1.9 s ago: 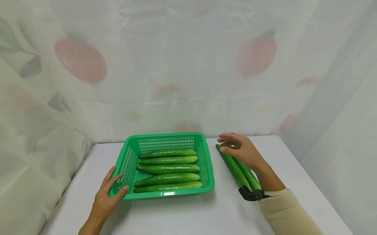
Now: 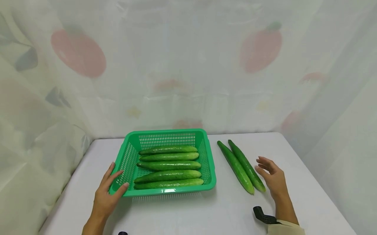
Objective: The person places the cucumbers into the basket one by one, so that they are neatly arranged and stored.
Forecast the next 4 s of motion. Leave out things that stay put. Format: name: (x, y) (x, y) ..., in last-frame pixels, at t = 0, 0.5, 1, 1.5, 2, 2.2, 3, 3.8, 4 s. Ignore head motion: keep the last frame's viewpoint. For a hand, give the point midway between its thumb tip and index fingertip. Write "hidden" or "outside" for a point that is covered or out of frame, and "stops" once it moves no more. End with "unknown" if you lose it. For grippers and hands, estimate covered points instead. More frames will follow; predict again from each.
long green cucumber: (246, 164) (246, 164) (243, 163) (243, 161) (245, 158) (245, 156) (230, 139) (192, 130) (185, 129)
right hand: (254, 163) (249, 168) (249, 170) (251, 170) (257, 166) (258, 165) (251, 146) (215, 132) (206, 130)

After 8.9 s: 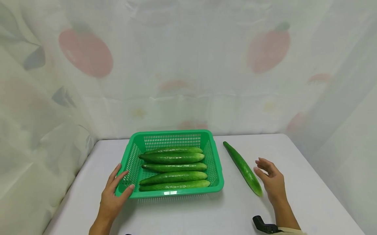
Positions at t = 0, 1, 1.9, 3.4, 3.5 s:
long green cucumber: (243, 168) (243, 167) (246, 157) (198, 141) (192, 143)
right hand: (253, 164) (246, 173) (255, 165) (213, 145) (208, 145)

